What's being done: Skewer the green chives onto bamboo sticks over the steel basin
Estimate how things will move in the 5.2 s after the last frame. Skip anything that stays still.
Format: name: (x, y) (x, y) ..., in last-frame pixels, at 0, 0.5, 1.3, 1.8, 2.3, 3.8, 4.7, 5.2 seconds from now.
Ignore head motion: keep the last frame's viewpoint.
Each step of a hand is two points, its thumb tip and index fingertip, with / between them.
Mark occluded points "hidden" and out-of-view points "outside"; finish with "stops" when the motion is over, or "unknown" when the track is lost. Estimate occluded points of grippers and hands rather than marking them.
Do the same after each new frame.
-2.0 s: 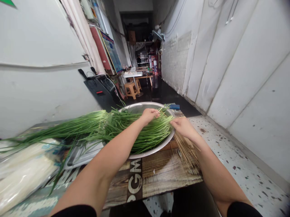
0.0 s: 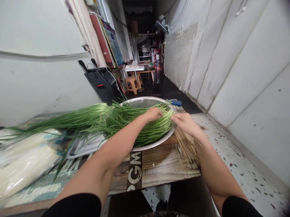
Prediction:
left hand: (160, 117)/(163, 117) (159, 108)/(161, 107) (159, 111)/(159, 110) (162, 106)/(161, 105) (161, 106)/(161, 105) (161, 106)/(161, 105) (165, 109)/(166, 109) (166, 110)/(167, 109)

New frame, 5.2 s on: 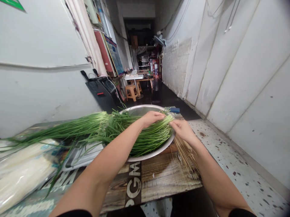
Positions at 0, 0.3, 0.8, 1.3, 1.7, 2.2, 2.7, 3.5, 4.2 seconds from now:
left hand: (165, 117)/(166, 117) (157, 126)/(160, 126) (158, 121)/(160, 122) (156, 117)/(157, 119) (157, 114)/(158, 114) (160, 113)/(160, 114) (160, 112)/(160, 113) (164, 116)/(166, 116) (162, 128)/(167, 126)

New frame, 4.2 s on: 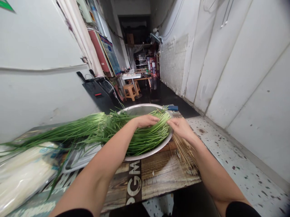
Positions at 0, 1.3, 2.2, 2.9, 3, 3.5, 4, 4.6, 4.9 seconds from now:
bamboo skewer threaded with green chives: (162, 122) (164, 123) (143, 109) (148, 97) (145, 96) (129, 91) (143, 114) (152, 129) (153, 127)
left hand: (160, 126)/(165, 124) (152, 127)/(152, 127) (146, 127)/(135, 101) (145, 117)/(136, 93) (147, 111)/(142, 93) (157, 140)/(150, 126) (127, 138)/(127, 119) (141, 162)/(151, 146) (126, 145)/(132, 143)
right hand: (168, 121)/(170, 129) (170, 123)/(175, 130) (152, 106)/(152, 110) (157, 94)/(158, 103) (152, 94)/(153, 103) (138, 77)/(142, 88) unknown

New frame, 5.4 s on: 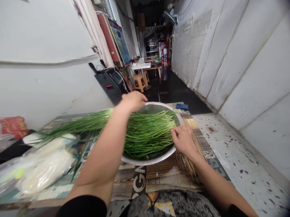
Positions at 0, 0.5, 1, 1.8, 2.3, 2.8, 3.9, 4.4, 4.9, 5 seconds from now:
bamboo skewer threaded with green chives: (161, 133) (168, 133) (169, 132) (169, 130) (165, 124) stops
left hand: (149, 107)/(150, 105) (163, 128)/(165, 127) (167, 129)/(168, 129) (165, 126)/(165, 128) (159, 113)/(160, 112) (161, 112)/(162, 110) stops
right hand: (173, 130)/(172, 136) (179, 135)/(179, 142) (178, 130)/(179, 137) (178, 130)/(177, 134) (173, 124)/(175, 131) (173, 125)/(173, 132) stops

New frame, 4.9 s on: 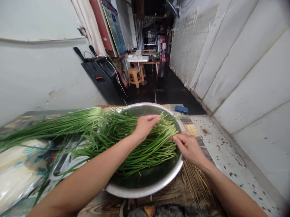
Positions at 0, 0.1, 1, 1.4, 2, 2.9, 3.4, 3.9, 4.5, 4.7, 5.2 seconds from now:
left hand: (160, 118)/(161, 116) (160, 118)/(161, 116) (163, 126)/(167, 126) (156, 124)/(157, 122) (159, 125)/(162, 126) (161, 120)/(161, 121) (161, 120)/(162, 119) stops

